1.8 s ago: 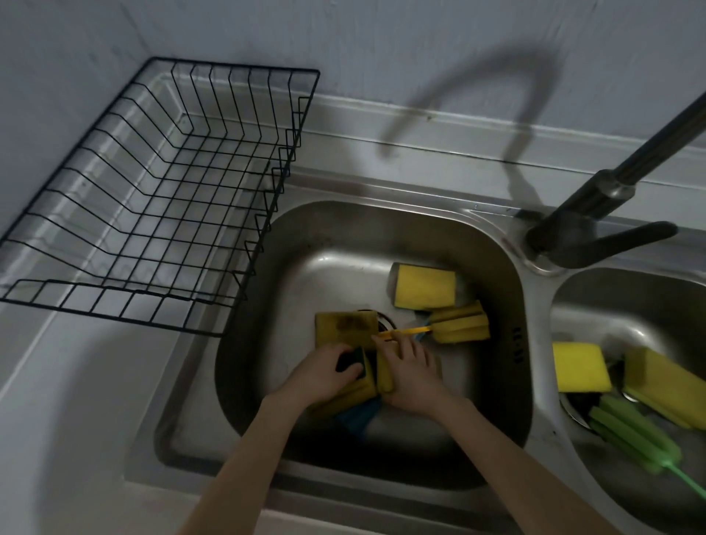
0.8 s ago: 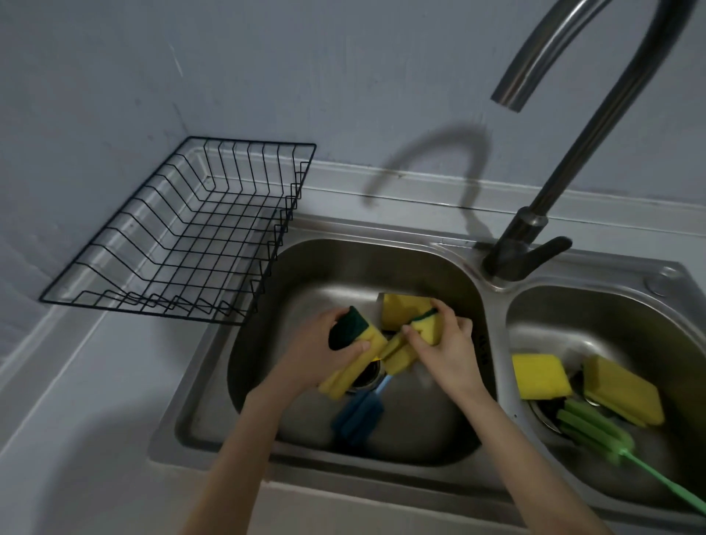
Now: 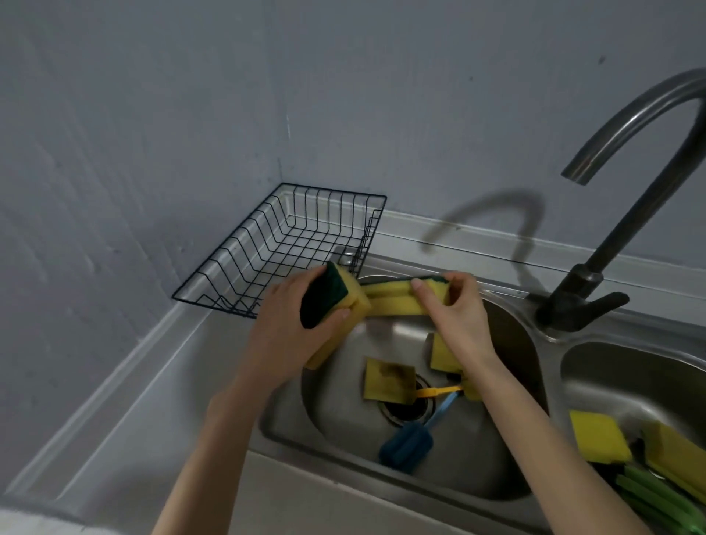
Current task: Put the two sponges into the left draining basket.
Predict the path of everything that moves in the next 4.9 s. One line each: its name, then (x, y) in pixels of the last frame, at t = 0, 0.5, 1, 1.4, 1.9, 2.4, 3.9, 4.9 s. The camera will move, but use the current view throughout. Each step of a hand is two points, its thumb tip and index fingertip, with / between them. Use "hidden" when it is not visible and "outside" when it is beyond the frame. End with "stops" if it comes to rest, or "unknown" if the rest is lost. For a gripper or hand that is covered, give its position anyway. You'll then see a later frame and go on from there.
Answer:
yellow and green sponge: (402, 296) (332, 233) (305, 216) stops
yellow and green sponge: (332, 309) (264, 248) (272, 232) (279, 238) (283, 238) (303, 248) (298, 239) (291, 240)
left hand: (355, 311)/(330, 259) (278, 254)/(272, 218) (285, 244)/(275, 209) (291, 247)/(282, 217) (289, 248)/(288, 215) (304, 258)/(316, 232) (300, 250)/(307, 225) (407, 268)/(413, 248)
right hand: (415, 277)/(438, 269) (332, 221)/(363, 212) (301, 209)/(323, 199) (306, 227)/(322, 212) (307, 224)/(319, 208) (315, 240)/(310, 237) (313, 232)/(316, 243) (434, 271)/(433, 255)

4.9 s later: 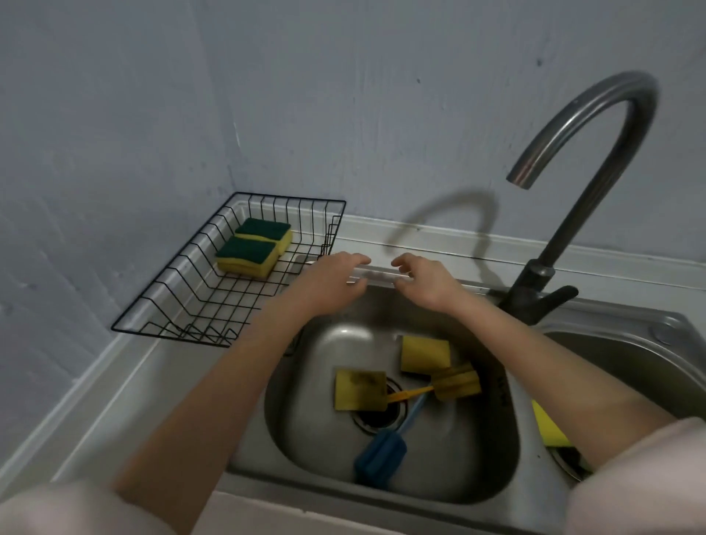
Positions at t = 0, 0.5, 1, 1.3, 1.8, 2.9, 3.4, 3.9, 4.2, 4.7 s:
yellow and green sponge: (425, 354) (425, 354) (426, 353) (425, 355) (428, 343) (419, 255) (310, 246) (243, 258) (238, 263) (241, 269)
stained yellow and green sponge: (361, 390) (361, 390) (372, 388) (375, 393) (368, 409) (363, 306) (237, 279) (180, 270) (187, 273) (196, 281)
left hand: (367, 279)/(372, 258) (383, 356)/(377, 330) (379, 392)/(371, 360) (382, 397)/(373, 366) (375, 399)/(372, 378) (374, 290)/(362, 263) (240, 264)/(229, 237) (182, 265)/(178, 233) (190, 272)/(187, 243) (199, 279)/(196, 252)
right hand: (395, 279)/(394, 262) (409, 332)/(408, 313) (405, 363)/(397, 328) (411, 366)/(396, 331) (411, 353)/(411, 315) (403, 266)/(414, 216) (304, 249)/(324, 215) (241, 281)/(259, 245) (234, 274)/(242, 251) (238, 299)/(252, 270)

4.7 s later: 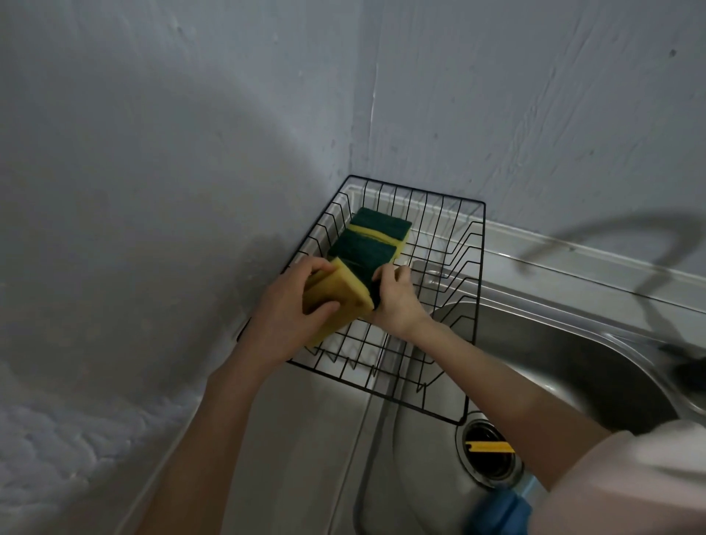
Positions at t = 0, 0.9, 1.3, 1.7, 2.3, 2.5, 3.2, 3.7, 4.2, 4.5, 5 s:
yellow and green sponge: (366, 278) (361, 277) (345, 280) stops
stained yellow and green sponge: (335, 299) (339, 301) (355, 309) (350, 325) (343, 327) (346, 327) (339, 320) (339, 317) (306, 310) stops
left hand: (340, 298)/(336, 261) (340, 301)/(336, 265) (362, 326)/(360, 282) (347, 331)/(351, 312) (342, 325)/(340, 321) (347, 326)/(346, 319) (344, 329)/(340, 317) (347, 328)/(342, 310) (444, 354)/(435, 303) (571, 417)/(556, 359) outside
right hand: (357, 312)/(373, 277) (356, 309)/(370, 273) (366, 283)/(357, 301) (356, 333)/(358, 305) (357, 337)/(370, 312) (362, 340)/(365, 319) (353, 337)/(361, 296) (366, 328)/(377, 289) (473, 349)/(459, 302) (588, 412)/(569, 354) outside

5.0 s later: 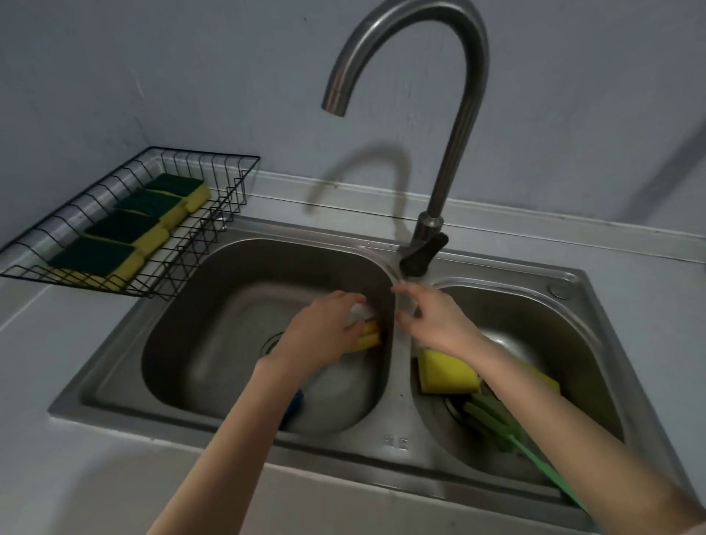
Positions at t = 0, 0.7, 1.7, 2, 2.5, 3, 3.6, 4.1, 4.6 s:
bright yellow and green sponge: (447, 373) (466, 369) (462, 383) (453, 334) (336, 320) (185, 282) (112, 208) (113, 203) (135, 205)
yellow and green sponge: (538, 378) (523, 393) (510, 383) (495, 340) (390, 310) (254, 271) (173, 217) (173, 179) (161, 162)
left hand: (364, 318)/(365, 289) (466, 381)/(458, 340) (471, 372)/(451, 341) (465, 323)/(440, 298) (334, 302)/(312, 276) (153, 268)/(136, 230) (43, 177)/(49, 149) (57, 171)/(67, 159) (86, 179)/(81, 158)
right hand: (396, 310)/(389, 283) (487, 377)/(481, 338) (486, 350)/(495, 324) (481, 303)/(492, 289) (360, 268)/(370, 262) (211, 228)/(233, 224) (130, 166)/(164, 162) (149, 133)/(182, 134) (157, 150)/(176, 146)

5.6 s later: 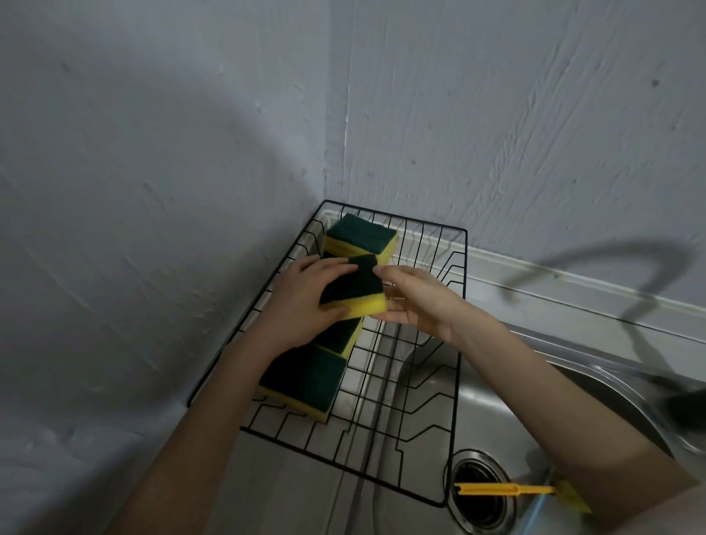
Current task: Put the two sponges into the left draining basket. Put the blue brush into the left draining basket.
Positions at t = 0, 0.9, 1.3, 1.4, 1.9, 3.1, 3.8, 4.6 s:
bright yellow and green sponge: (351, 287) (345, 273) (356, 272) (332, 270) stops
blue sponge brush: (534, 514) (534, 514) (534, 514) (534, 514) (534, 514) outside outside (587, 466)
yellow sponge brush: (554, 490) (554, 490) (554, 490) (554, 490) (554, 490) (554, 490) (601, 459) outside
left hand: (349, 305)/(356, 257) (340, 288)/(348, 248) (373, 292)/(377, 251) (399, 310)/(404, 266) (553, 437)/(551, 384) outside/(501, 533) outside/(535, 511) (604, 493)/(583, 429)
right hand: (371, 268)/(364, 274) (370, 265)/(376, 269) (409, 278)/(409, 260) (431, 295)/(428, 273) (561, 399)/(538, 378) (522, 524)/(521, 532) (546, 500)/(559, 516) (613, 399)/(638, 415)

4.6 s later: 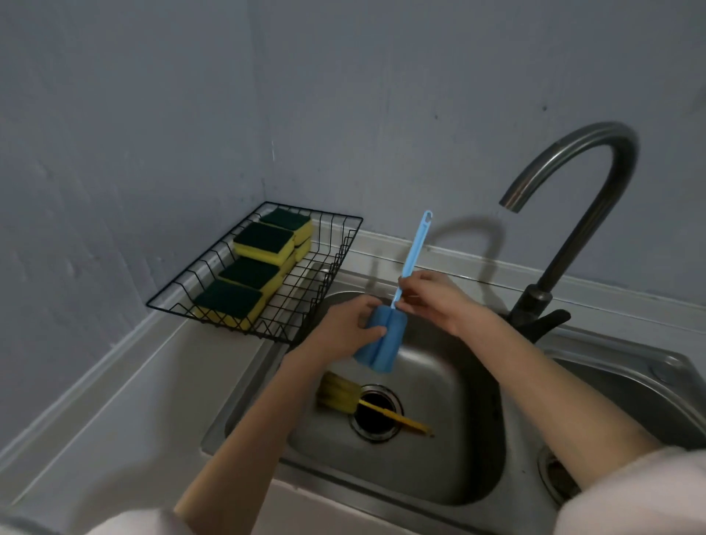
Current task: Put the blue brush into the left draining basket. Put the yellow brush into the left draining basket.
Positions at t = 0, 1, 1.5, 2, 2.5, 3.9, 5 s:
blue sponge brush: (388, 324) (335, 223) (334, 243) (336, 238) (329, 244) stops
yellow sponge brush: (352, 398) (352, 398) (352, 398) (352, 398) (352, 398) (363, 421) (360, 258)
left hand: (384, 326)/(383, 300) (326, 223)/(332, 214) (322, 241)/(330, 232) (329, 227)/(335, 220) (367, 261)/(373, 257) (354, 430)/(356, 404) (362, 276)/(356, 247)
right hand: (397, 281)/(400, 281) (366, 193)/(362, 197) (361, 229)/(359, 234) (369, 233)/(366, 235) (388, 269)/(384, 268) (400, 417)/(396, 415) (398, 226)/(410, 221)

